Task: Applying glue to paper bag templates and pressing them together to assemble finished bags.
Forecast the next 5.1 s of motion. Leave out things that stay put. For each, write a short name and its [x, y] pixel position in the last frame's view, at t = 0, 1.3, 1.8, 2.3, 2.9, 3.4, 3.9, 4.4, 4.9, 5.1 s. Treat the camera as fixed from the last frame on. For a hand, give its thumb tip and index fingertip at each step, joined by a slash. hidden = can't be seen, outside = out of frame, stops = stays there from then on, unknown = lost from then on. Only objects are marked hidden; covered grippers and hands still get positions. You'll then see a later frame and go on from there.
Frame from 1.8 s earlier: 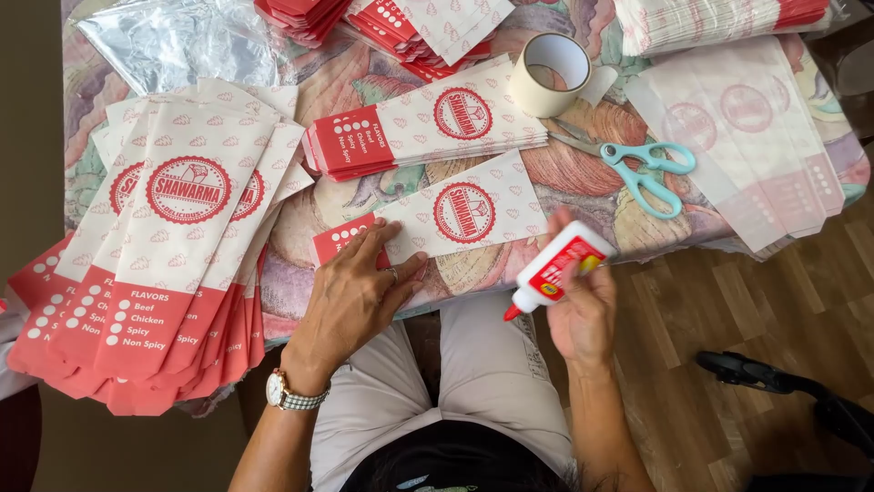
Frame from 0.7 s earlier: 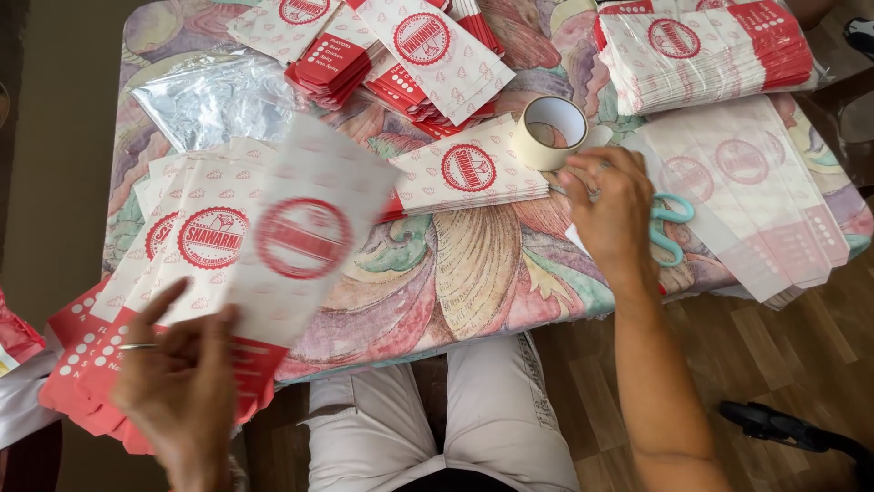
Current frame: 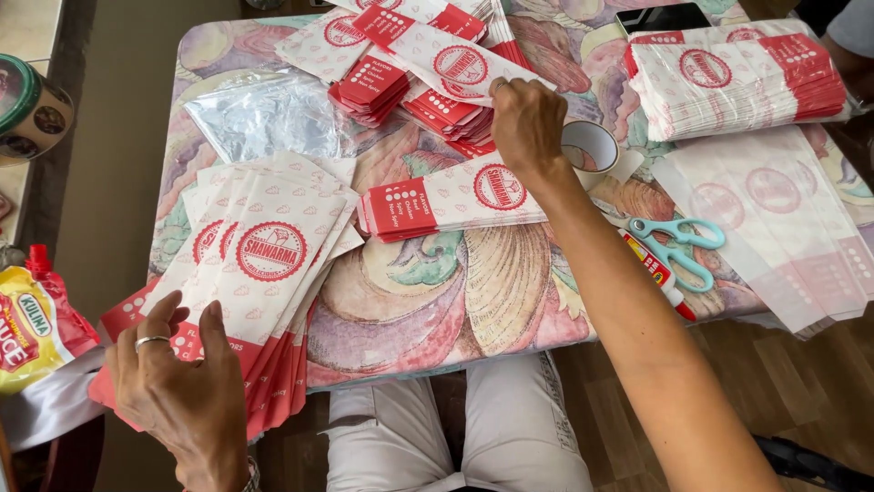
white glue bottle with red nozzle: [653, 271] [653, 271] [653, 271] [653, 271] [653, 271] [653, 271] [653, 271] [653, 271] [632, 276] [632, 279]
red and white shawarma paper bag: [451, 61] hidden hidden hidden [510, 282] [476, 305] [478, 305] [468, 307] stops
red and white shawarma paper bag: [457, 90] [443, 98] [452, 118] [433, 117] [434, 137] stops
left hand: [207, 304]/[175, 297] [467, 156]/[454, 104] [406, 116]/[419, 95] [408, 116]/[391, 78] [317, 70]/[299, 57] [456, 332]/[456, 327] [464, 340]/[462, 340] [485, 342]/[473, 335] [492, 341]/[471, 323] [491, 340]/[469, 322]

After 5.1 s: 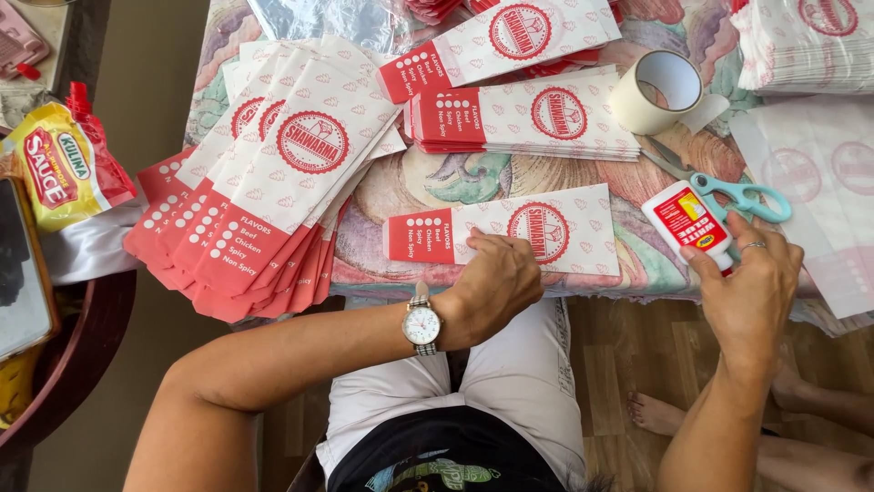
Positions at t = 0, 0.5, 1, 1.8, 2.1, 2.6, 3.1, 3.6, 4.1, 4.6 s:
white glue bottle with red nozzle: [690, 227] [754, 243] [763, 285] [737, 283] [708, 275] [585, 261] [477, 247] [585, 255] [582, 308] [619, 306]
left hand: [519, 271]/[499, 250] [482, 253]/[486, 258] [475, 255]/[474, 280] [503, 251]/[473, 246] [502, 227]/[484, 222] [495, 204]/[493, 202] [500, 201]/[497, 200] [485, 256]/[486, 245] [480, 283]/[493, 272] [420, 288]/[437, 264]
right hand: [685, 250]/[738, 211] [718, 261]/[776, 242] [747, 287]/[782, 269] [714, 286]/[783, 278] [680, 279]/[731, 287] [563, 271]/[610, 261] [465, 265]/[504, 239] [581, 267]/[606, 232] [582, 320]/[595, 272] [625, 312]/[632, 270]

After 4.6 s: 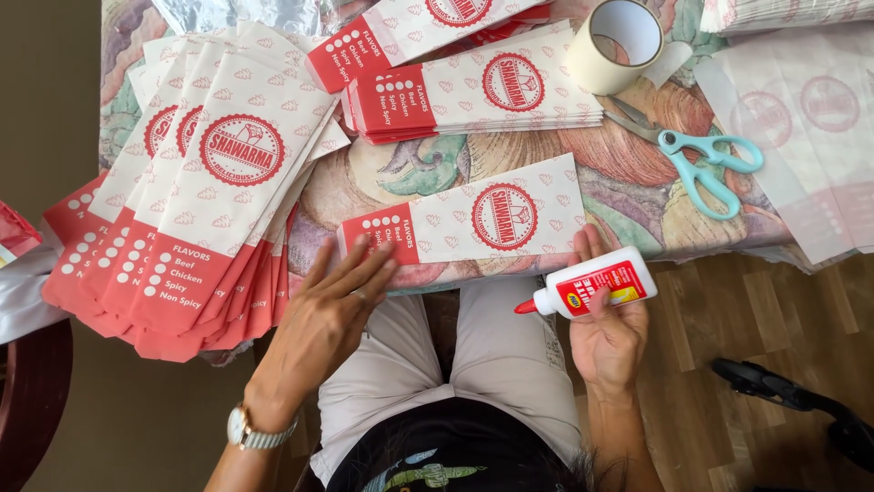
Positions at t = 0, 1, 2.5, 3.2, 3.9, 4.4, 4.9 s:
white glue bottle with red nozzle: [595, 286] [676, 199] [676, 199] [676, 199] [672, 201] [725, 199] [710, 201]
red and white shawarma paper bag: [471, 220] [303, 91] [235, 90] [218, 160] stops
red and white shawarma paper bag: [482, 89] [482, 89] [495, 199] [489, 204] [500, 204] stops
left hand: [385, 293]/[400, 264] [244, 142]/[256, 129] [157, 102]/[174, 90] [480, 249]/[476, 242] [469, 213]/[458, 216] [465, 196]/[437, 207] [462, 198]/[457, 200]
right hand: [602, 289]/[607, 243] [564, 114]/[559, 86] [544, 205]/[535, 205] [571, 225]/[567, 218] [670, 210]/[701, 190] [705, 208]/[768, 183] [682, 203]/[754, 183]

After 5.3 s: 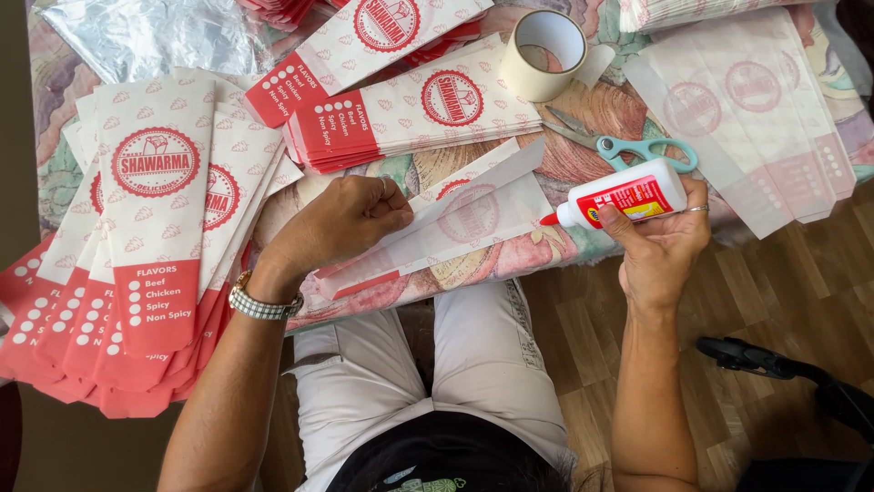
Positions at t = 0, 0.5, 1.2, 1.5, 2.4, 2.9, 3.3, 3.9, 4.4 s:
white glue bottle with red nozzle: [623, 200] [527, 230] [394, 257] [556, 229] [557, 256] [560, 255] [610, 202] [597, 187] [597, 187]
red and white shawarma paper bag: [441, 219] [435, 218] [429, 208] [429, 225] [435, 221] [431, 224] [438, 251] [148, 204] [137, 204]
red and white shawarma paper bag: [422, 108] [422, 108] [422, 108] [422, 108] [422, 108] [422, 108] [422, 108] [418, 110] [422, 179]
left hand: [404, 216]/[402, 220] [399, 207]/[399, 213] [397, 211]/[401, 219] [404, 260]/[412, 232] [421, 292]/[435, 262] [361, 312]/[334, 307] [413, 282]/[421, 265] [86, 228]/[53, 209] [334, 237]/[336, 222]
right hand: [599, 205]/[656, 182] [512, 243]/[558, 214] [393, 278]/[432, 231] [571, 235]/[579, 202] [572, 256]/[569, 215] [571, 249]/[565, 207] [599, 202]/[629, 177] [471, 141]/[463, 111] [479, 182]/[466, 184]

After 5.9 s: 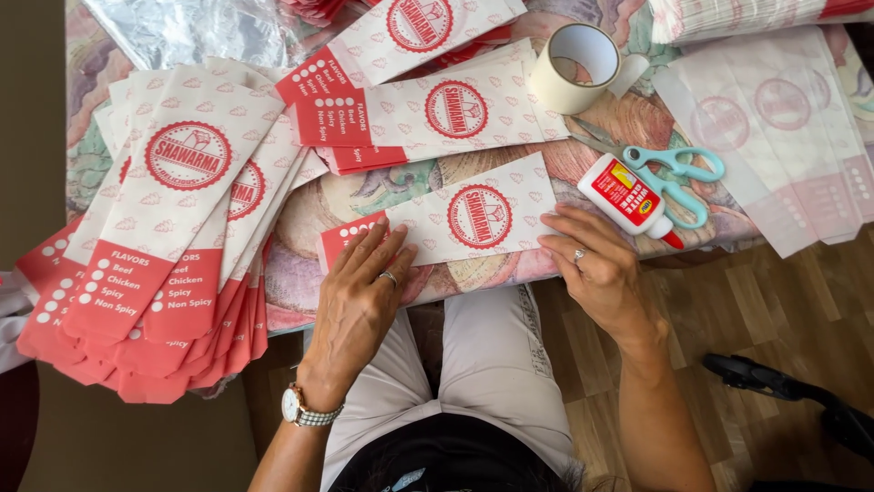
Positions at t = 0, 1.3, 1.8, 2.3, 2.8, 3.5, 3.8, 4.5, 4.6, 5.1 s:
white glue bottle with red nozzle: [627, 197] [647, 231] [530, 246] [370, 273] [505, 295] [570, 282] [591, 273] [613, 192] [639, 233] [639, 233]
red and white shawarma paper bag: [448, 223] [461, 224] [452, 222] [451, 214] [445, 229] [451, 226] [411, 224] [424, 282] [411, 278] [178, 224]
left hand: [413, 266]/[414, 256] [394, 241]/[381, 249] [390, 233]/[386, 233] [389, 227]/[390, 227] [423, 301]/[424, 264] [428, 307]/[440, 266] [368, 332]/[355, 274] [389, 313]/[407, 288] [353, 301]/[344, 275] [127, 228]/[86, 210]
right hand: [545, 243]/[540, 241] [631, 237]/[675, 226] [521, 253]/[558, 234] [388, 280]/[419, 247] [549, 292]/[542, 243] [586, 277]/[584, 232] [608, 264]/[596, 226] [614, 177]/[624, 143] [565, 157]/[562, 135] [521, 144]/[489, 132]

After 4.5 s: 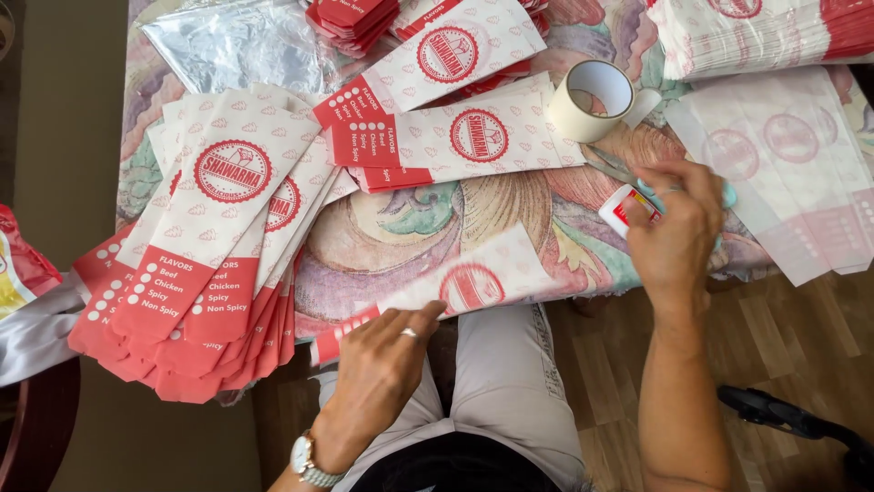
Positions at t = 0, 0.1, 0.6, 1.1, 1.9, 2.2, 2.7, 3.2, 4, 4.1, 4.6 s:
white glue bottle with red nozzle: [628, 212] [653, 247] [653, 247] [653, 247] [629, 225] [739, 229] [665, 256] [597, 249] [333, 279] [363, 274] [434, 311]
red and white shawarma paper bag: [444, 294] [433, 289] [218, 232] stops
red and white shawarma paper bag: [449, 138] [449, 138] [446, 145] [445, 231] [452, 230] [452, 233] [454, 227] [452, 228] [457, 216] [496, 220] [449, 235]
left hand: [412, 322]/[430, 298] [380, 307]/[373, 283] [175, 233]/[143, 215] [404, 273]/[414, 268] [413, 264]/[425, 257] [414, 263]/[412, 269] [423, 246]/[402, 263] [411, 222]/[404, 219] [407, 216]/[410, 220] [406, 222]/[408, 224] [423, 302]/[434, 276]
right hand: [627, 201]/[636, 169] [580, 181]/[578, 161] [538, 167]/[508, 156] [542, 270]/[534, 261] [627, 239]/[662, 195] [721, 228]/[794, 219] [646, 257]/[702, 245] [584, 251]/[633, 233] [390, 268]/[422, 235] [422, 262]/[458, 228] [462, 309]/[474, 257]

